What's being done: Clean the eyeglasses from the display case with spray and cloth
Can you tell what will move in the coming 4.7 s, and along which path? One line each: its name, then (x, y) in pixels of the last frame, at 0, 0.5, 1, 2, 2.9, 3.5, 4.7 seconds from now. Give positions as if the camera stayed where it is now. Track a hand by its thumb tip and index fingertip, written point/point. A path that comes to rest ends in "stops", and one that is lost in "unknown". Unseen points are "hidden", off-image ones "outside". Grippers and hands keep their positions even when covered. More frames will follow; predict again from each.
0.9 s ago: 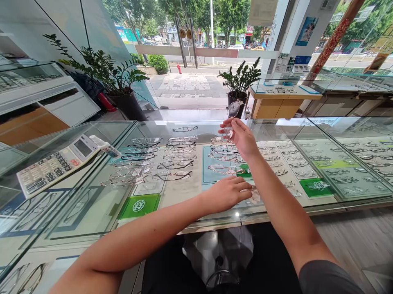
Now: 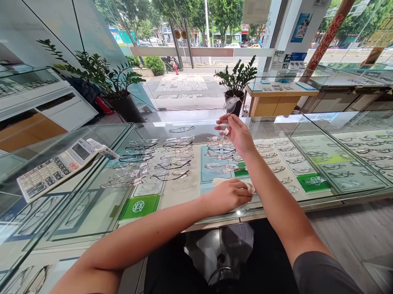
thin metal-framed eyeglasses: (228, 117) (228, 117) (229, 116) (264, 176) hidden hidden hidden
beige cleaning cloth: (236, 185) (232, 186) (240, 186) (167, 271) outside outside outside
left hand: (248, 201)/(253, 202) (250, 202)/(246, 206) (246, 185)/(247, 187) (162, 223)/(165, 225) outside outside outside/(199, 249)
right hand: (228, 114)/(222, 121) (228, 113)/(222, 120) (230, 113)/(224, 120) (254, 171)/(252, 180) (252, 192)/(249, 188) (204, 288)/(200, 291) (235, 254)/(245, 274)

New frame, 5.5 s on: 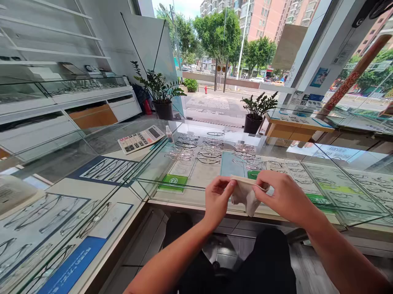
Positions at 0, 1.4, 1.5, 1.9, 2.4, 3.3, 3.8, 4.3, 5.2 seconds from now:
thin metal-framed eyeglasses: hidden hidden hidden hidden hidden (275, 173) (280, 159) (261, 119) (245, 131)
beige cleaning cloth: (245, 194) (240, 197) (240, 196) (239, 190) (241, 190) (224, 188) (224, 160) (235, 137) (238, 144)
left hand: (237, 182)/(234, 184) (231, 180)/(228, 176) (229, 179)/(227, 177) (229, 175)/(224, 179) (230, 175)/(238, 181) (219, 175)/(223, 178) (218, 152)/(221, 152) (227, 128)/(234, 127) (237, 136)/(241, 135)
right hand: (257, 186)/(261, 194) (258, 194)/(267, 202) (258, 193)/(265, 197) (258, 187)/(260, 192) (252, 170)/(252, 177) (266, 172)/(275, 175) (279, 153)/(277, 157) (265, 118)/(263, 120) (245, 132)/(243, 133)

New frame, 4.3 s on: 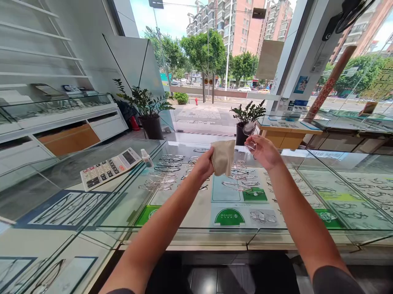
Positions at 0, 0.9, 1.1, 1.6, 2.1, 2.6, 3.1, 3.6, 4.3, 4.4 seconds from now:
thin metal-framed eyeglasses: (249, 137) (233, 152) (233, 151) (231, 154) (230, 153) stops
beige cleaning cloth: (223, 157) (227, 167) (227, 167) (225, 171) stops
left hand: (213, 147)/(221, 146) (224, 159)/(230, 154) (223, 158)/(230, 154) (227, 160)/(226, 158) (227, 161)/(230, 165) (231, 168)/(233, 166) (231, 166)/(231, 166) (225, 159)/(227, 167) (231, 166)/(231, 168) (231, 168)/(231, 168)
right hand: (253, 137)/(252, 138) (233, 152)/(231, 153) (233, 152)/(231, 154) (229, 155)/(227, 157) (230, 154)/(228, 157) (229, 156)/(227, 157) (228, 157)/(226, 158) (228, 156)/(225, 157) (230, 155)/(229, 157) (230, 156)/(229, 157)

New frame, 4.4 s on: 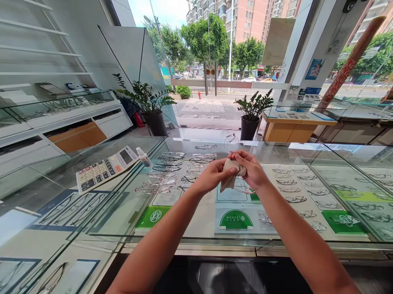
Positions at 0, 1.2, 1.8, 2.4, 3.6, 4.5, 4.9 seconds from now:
thin metal-framed eyeglasses: (233, 153) (233, 153) (234, 153) (233, 152) (226, 154) stops
beige cleaning cloth: (230, 173) (227, 169) (232, 174) (228, 171) (220, 166) stops
left hand: (238, 170)/(237, 169) (236, 164)/(236, 159) (233, 163)/(233, 172) (236, 165)/(236, 162) (215, 148)/(224, 155) (219, 151)/(225, 153) (225, 157)/(226, 153)
right hand: (236, 155)/(234, 156) (234, 155)/(231, 156) (236, 155)/(235, 157) (233, 156)/(230, 157) (232, 161)/(230, 165) stops

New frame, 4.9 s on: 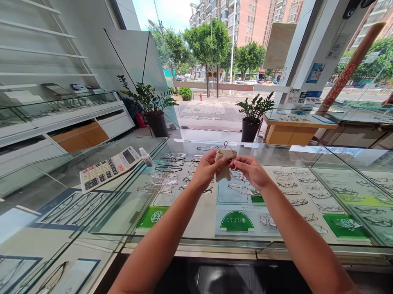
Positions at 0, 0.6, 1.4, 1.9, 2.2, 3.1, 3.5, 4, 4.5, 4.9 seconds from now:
left hand: (227, 158)/(228, 154) (221, 152)/(225, 162) (232, 159)/(225, 158) (230, 159)/(229, 156) (231, 159)/(225, 160) (218, 149)/(226, 150) (222, 151)/(227, 151) (222, 152)/(225, 154) (220, 151)/(224, 157) (229, 159)/(225, 156)
right hand: (233, 161)/(231, 165) (229, 167)/(227, 171) (228, 167)/(226, 168) (229, 164)/(227, 167) (226, 168)/(222, 169) (228, 163)/(227, 167) (230, 162)/(227, 166) (227, 164)/(225, 168) (226, 166)/(224, 170) (225, 167)/(226, 170)

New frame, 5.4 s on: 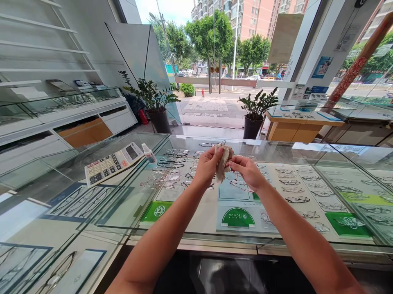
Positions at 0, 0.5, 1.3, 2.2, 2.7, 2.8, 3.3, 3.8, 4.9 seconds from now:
thin metal-framed eyeglasses: (227, 153) (228, 153) (226, 154) (239, 148) (239, 149) (239, 149) (237, 149) (253, 141) (247, 155)
beige cleaning cloth: (223, 162) (222, 161) (221, 164) (231, 170) (232, 172) (232, 171) (231, 173) (225, 169) (252, 214)
left hand: (224, 148)/(229, 152) (231, 153)/(228, 152) (221, 146)/(225, 155) (234, 155)/(233, 165) (238, 158)/(237, 169) (237, 157)/(237, 168) (242, 166)/(240, 165) (229, 149)/(230, 153) (237, 162)/(234, 153)
right hand: (228, 162)/(226, 165) (228, 163)/(227, 166) (228, 163)/(227, 167) (245, 149)/(243, 151) (243, 150)/(241, 153) (242, 151)/(239, 153) (241, 151)/(238, 154) (256, 142)/(255, 144) (255, 148)/(253, 151)

